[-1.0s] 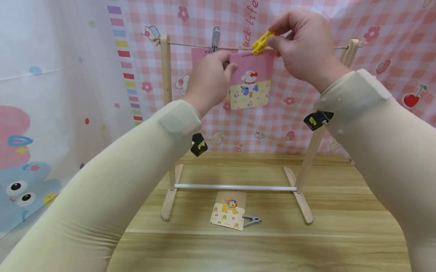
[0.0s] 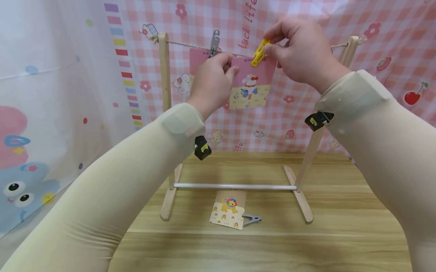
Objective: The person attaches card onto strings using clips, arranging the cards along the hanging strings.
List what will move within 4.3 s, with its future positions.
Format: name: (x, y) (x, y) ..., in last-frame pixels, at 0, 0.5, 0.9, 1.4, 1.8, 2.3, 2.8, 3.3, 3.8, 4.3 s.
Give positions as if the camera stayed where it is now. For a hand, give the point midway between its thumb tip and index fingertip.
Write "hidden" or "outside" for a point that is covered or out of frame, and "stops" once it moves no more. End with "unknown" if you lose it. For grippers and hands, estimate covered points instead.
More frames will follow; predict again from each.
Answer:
yellow clothespin: (261, 52) (261, 52) (262, 49) (263, 47) (264, 42) stops
left hand: (237, 69) (236, 72) (233, 72) (229, 80) (223, 96) (223, 122) (232, 165) (234, 182) stops
right hand: (260, 48) (261, 47) (261, 45) (262, 43) (262, 41) (260, 74) (244, 181) (245, 206) (247, 212) (247, 222)

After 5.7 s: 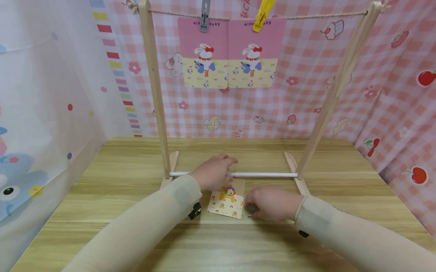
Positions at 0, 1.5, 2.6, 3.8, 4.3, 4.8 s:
tan lion card: (228, 199) (228, 199) (229, 202) (228, 221) (231, 203) (234, 191)
gray clothespin: (251, 210) (254, 202) (259, 190) (258, 192) (259, 185) (261, 172)
left hand: (234, 168) (231, 166) (235, 184) (227, 202) (233, 184) (235, 167)
right hand: (249, 210) (249, 201) (253, 190) (253, 192) (253, 184) (257, 170)

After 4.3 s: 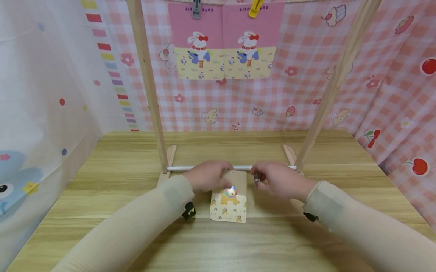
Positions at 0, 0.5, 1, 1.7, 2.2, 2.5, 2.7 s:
tan lion card: (229, 197) (232, 185) (245, 157) (258, 119) (266, 103) (270, 90) (272, 80)
gray clothespin: (258, 178) (258, 165) (270, 137) (290, 97) (301, 76) (308, 61) (313, 49)
left hand: (232, 178) (233, 161) (241, 142) (246, 111) (253, 94) (256, 82) (258, 72)
right hand: (252, 178) (255, 163) (270, 136) (291, 99) (302, 78) (310, 64) (316, 51)

